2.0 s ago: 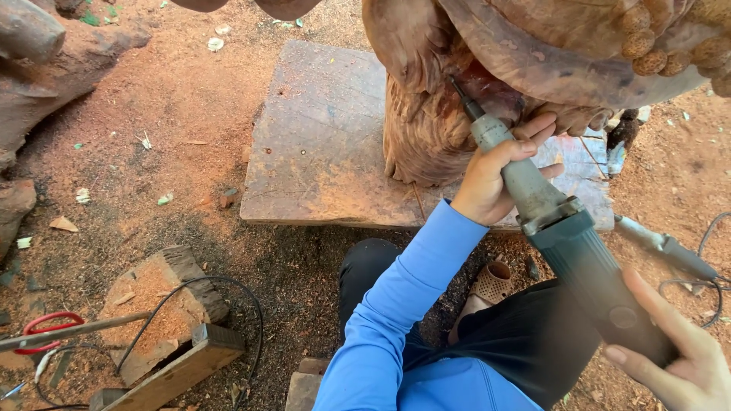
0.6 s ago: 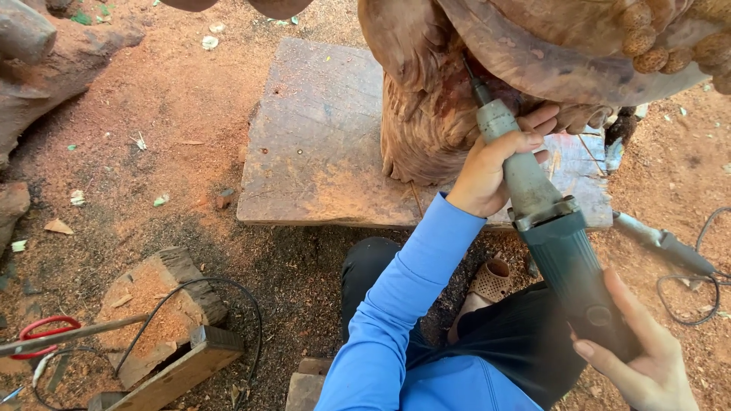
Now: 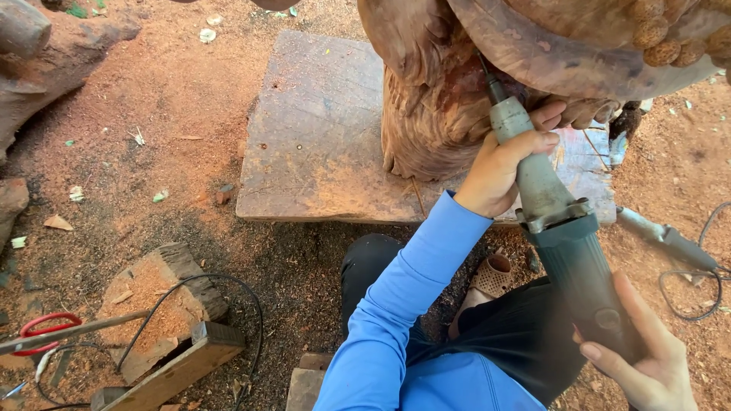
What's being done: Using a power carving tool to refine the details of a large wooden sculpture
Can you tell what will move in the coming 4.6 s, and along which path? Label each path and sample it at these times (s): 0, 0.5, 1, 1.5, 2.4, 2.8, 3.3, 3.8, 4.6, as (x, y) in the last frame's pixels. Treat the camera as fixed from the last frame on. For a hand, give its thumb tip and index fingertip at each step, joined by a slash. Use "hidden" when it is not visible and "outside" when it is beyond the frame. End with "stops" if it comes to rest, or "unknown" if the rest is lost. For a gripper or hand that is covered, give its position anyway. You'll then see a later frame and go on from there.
green and gray die grinder: (561, 228) (561, 227) (562, 232) (560, 231) (538, 242) (538, 241) (538, 241) (537, 238) (517, 323)
left hand: (552, 139)/(563, 107) (553, 136)/(564, 107) (549, 143)/(559, 108) (540, 144)/(557, 117) (526, 144)/(535, 123) (523, 146)/(530, 128) (516, 151)/(525, 142) (515, 149)/(529, 131) (555, 263)/(555, 259)
right hand: (586, 354)/(618, 277) (588, 354)/(619, 276) (590, 358)/(618, 282) (599, 359)/(623, 277) (573, 374)/(594, 288) (583, 375)/(603, 292) (583, 377)/(602, 290) (586, 378)/(605, 290) (503, 393)/(500, 347)

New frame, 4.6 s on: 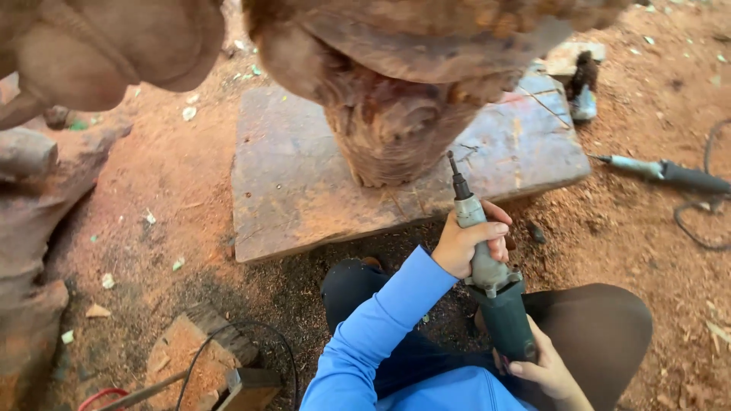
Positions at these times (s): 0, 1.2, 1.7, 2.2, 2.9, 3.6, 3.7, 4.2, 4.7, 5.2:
green and gray die grinder: (498, 292) (495, 289) (487, 279) (489, 276) (399, 127) (390, 119) (391, 120) (400, 153) (386, 138) (390, 145)
left hand: (507, 227)/(508, 223) (514, 234)/(517, 226) (504, 230)/(507, 220) (496, 222)/(496, 217) (346, 16)/outside (330, 5)/outside (332, 7)/outside (352, 53)/(360, 27) (329, 36)/outside (338, 46)/(352, 11)

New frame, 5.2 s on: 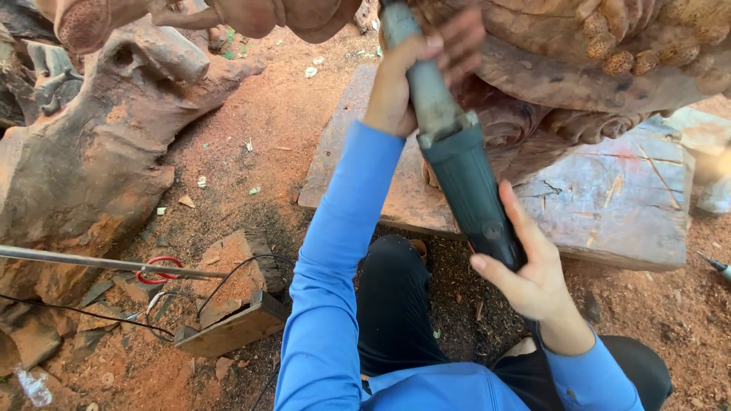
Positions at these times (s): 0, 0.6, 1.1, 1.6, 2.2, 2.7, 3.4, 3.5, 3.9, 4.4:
green and gray die grinder: (452, 144) (461, 248) (457, 279) (428, 248) (414, 121) (390, 104) (392, 106) (391, 106) (402, 107) (395, 110)
left hand: (440, 43)/(465, 16) (443, 181)/(441, 179) (463, 221)/(460, 217) (399, 188)/(396, 185) (301, 39)/(303, 41) (281, 34)/(285, 40) (290, 32)/(298, 38) (287, 33)/(295, 40) (302, 29)/(304, 23) (290, 35)/(292, 37)
right hand: (476, 257)/(508, 187) (506, 345)/(520, 286) (464, 341)/(479, 293) (464, 307)/(488, 269) (531, 215)/(531, 132) (514, 194)/(501, 110) (507, 201)/(496, 112) (506, 201)/(498, 113) (509, 208)/(509, 115) (507, 213)/(506, 122)

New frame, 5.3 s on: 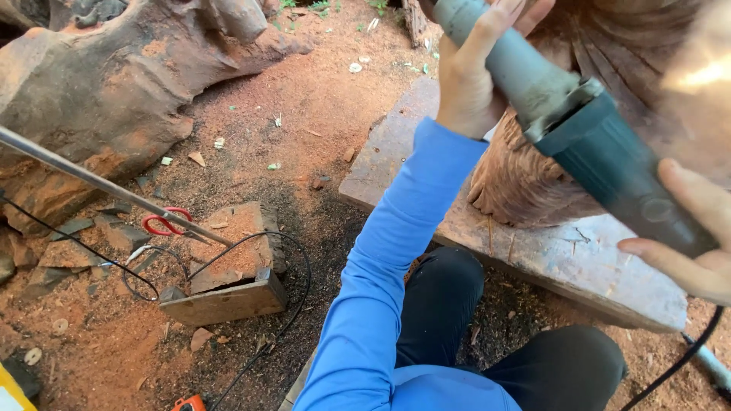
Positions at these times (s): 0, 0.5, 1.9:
left hand: (507, 8)/outside (500, 16)/(490, 8) (500, 21)/(495, 10)
right hand: (633, 249)/(671, 165) (651, 237)/(671, 149) (646, 243)/(667, 158)

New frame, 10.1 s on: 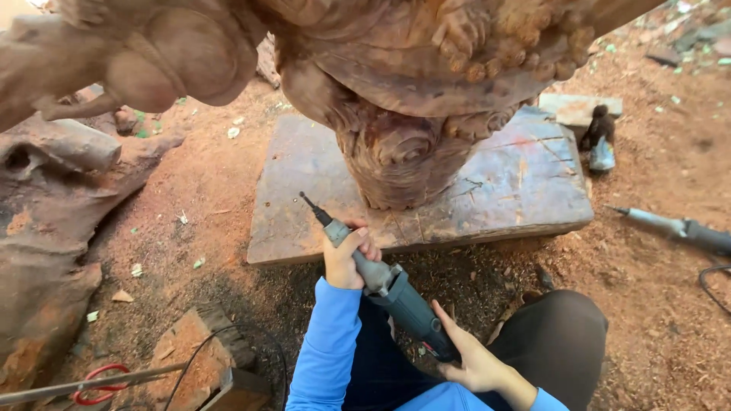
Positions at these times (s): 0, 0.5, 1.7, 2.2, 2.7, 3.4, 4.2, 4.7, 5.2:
green and gray die grinder: (391, 290) (400, 289) (437, 253) (430, 250) (425, 249) (423, 248) (430, 254) stops
left hand: (366, 231)/(363, 228) (388, 229)/(384, 229) (437, 174)/(438, 163) (428, 172)/(435, 164) (424, 171)/(432, 159) (421, 171)/(429, 163) (431, 177)/(436, 168) (432, 180)/(437, 175) (431, 180)/(435, 165)
right hand: (437, 361)/(436, 300) (417, 347)/(426, 304) (457, 343)/(477, 276) (448, 343)/(469, 275) (442, 342)/(465, 273) (438, 341)/(462, 272) (440, 347)/(465, 279) (443, 350)/(468, 281) (447, 350)/(471, 282)

